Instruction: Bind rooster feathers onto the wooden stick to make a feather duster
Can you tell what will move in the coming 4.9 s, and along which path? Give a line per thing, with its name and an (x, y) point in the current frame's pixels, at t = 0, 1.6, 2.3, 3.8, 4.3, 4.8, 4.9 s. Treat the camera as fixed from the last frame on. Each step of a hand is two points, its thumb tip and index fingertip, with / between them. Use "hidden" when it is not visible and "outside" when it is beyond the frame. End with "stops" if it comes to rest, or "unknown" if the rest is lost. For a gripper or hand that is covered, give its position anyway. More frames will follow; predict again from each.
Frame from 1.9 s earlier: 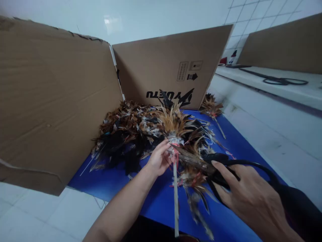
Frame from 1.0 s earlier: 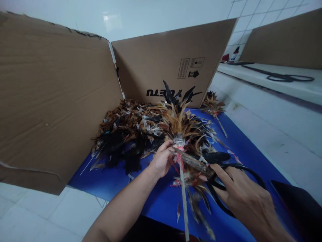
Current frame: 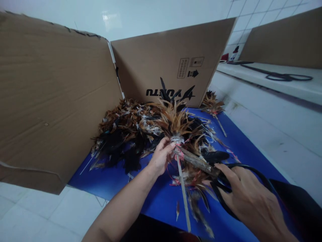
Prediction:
feather duster on a wooden stick: (177, 140) (172, 135) (177, 136) (181, 138) (182, 140) (183, 141) (184, 141)
large black-handled scissors: (214, 172) (245, 148) (239, 146) (247, 150) stops
left hand: (177, 145)/(172, 142) (178, 145)/(167, 130) (180, 148)/(169, 130) (182, 149)/(181, 143) (182, 149)/(185, 146) (183, 151)/(185, 148) (184, 151)/(186, 149)
right hand: (213, 179)/(217, 165) (239, 150)/(250, 147) (232, 145)/(246, 143) (194, 144)/(192, 147) (194, 147)/(192, 146) (191, 150)/(189, 144) (191, 150)/(188, 145)

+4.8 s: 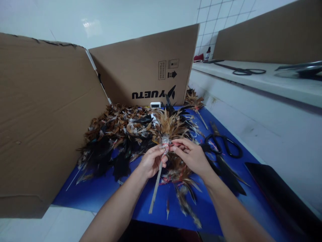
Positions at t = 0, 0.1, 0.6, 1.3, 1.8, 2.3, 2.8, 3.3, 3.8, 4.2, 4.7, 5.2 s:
feather duster on a wooden stick: (166, 140) (166, 140) (167, 141) (171, 143) (170, 143) (171, 144) (172, 147) (171, 150) (170, 150) (171, 151) (172, 152) (174, 156)
left hand: (166, 150)/(168, 146) (166, 150)/(169, 147) (169, 152)/(172, 145) (170, 152)/(168, 143) (171, 152)/(170, 144) (172, 154)/(171, 146) (172, 154)/(172, 149) (170, 155)/(171, 156) (169, 154)/(169, 155) (169, 154)/(168, 155) (171, 156)/(169, 157) (176, 161)/(169, 158)
right hand: (173, 147)/(171, 143) (173, 148)/(170, 143) (172, 152)/(171, 146) (173, 149)/(174, 149) (174, 151)/(169, 147) (175, 149)/(171, 150) (173, 150)/(171, 150) (170, 154)/(169, 154) (170, 153)/(169, 153) (171, 154)/(170, 153) (173, 154)/(170, 154) (176, 156)/(172, 155)

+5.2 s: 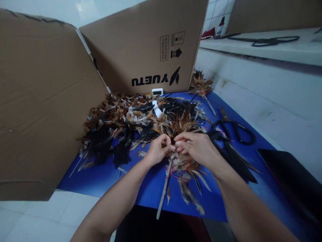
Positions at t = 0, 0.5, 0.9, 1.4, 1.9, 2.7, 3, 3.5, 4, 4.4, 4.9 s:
left hand: (177, 148)/(171, 145) (179, 150)/(175, 151) (180, 150)/(176, 149) (180, 150)/(176, 150) (179, 150)/(175, 150) (180, 150)/(171, 149) (179, 151)/(171, 149) (176, 152)/(171, 150) (172, 151)/(173, 154) (174, 155)/(173, 156) (171, 154)/(173, 155)
right hand: (178, 143)/(174, 142) (172, 145)/(171, 145) (182, 146)/(175, 147) (182, 148)/(179, 152) (180, 147)/(177, 152) (179, 150)/(180, 154) (178, 151)/(180, 156) (179, 146)/(178, 151) (180, 148)/(175, 149) (178, 148)/(172, 149) (177, 147)/(174, 150)

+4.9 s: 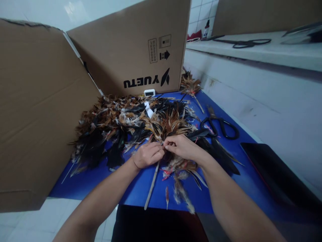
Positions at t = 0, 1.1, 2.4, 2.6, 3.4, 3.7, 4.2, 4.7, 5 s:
left hand: (162, 153)/(164, 154) (156, 147)/(159, 148) (162, 147)/(158, 146) (163, 149)/(162, 149) (160, 149)/(164, 151) (160, 148)/(163, 149) (161, 147)/(162, 150) (160, 148)/(159, 148) (160, 147)/(158, 148)
right hand: (168, 146)/(165, 149) (170, 148)/(170, 151) (166, 148)/(167, 152) (165, 149)/(165, 152) (165, 149)/(164, 152) (165, 149)/(163, 147) (161, 144)/(161, 149) (166, 144)/(166, 148) (165, 148)/(165, 152)

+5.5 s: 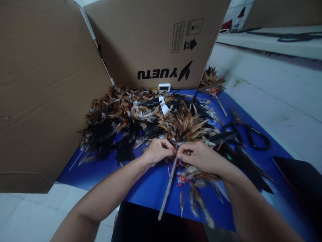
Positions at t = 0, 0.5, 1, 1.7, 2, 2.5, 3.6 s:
feather duster on a wooden stick: (180, 145) (181, 144) (182, 143) (181, 138) stops
left hand: (175, 153)/(173, 151) (174, 150)/(175, 153) (177, 150)/(178, 152) (177, 145)/(181, 146) (177, 143)/(180, 144) (176, 143)/(179, 144) (176, 141)/(178, 141)
right hand: (181, 155)/(180, 159) (182, 146)/(176, 145) (183, 145)/(182, 141) (182, 140)/(186, 136) (182, 139)/(188, 134) (182, 138)/(188, 133) (181, 136)/(188, 130)

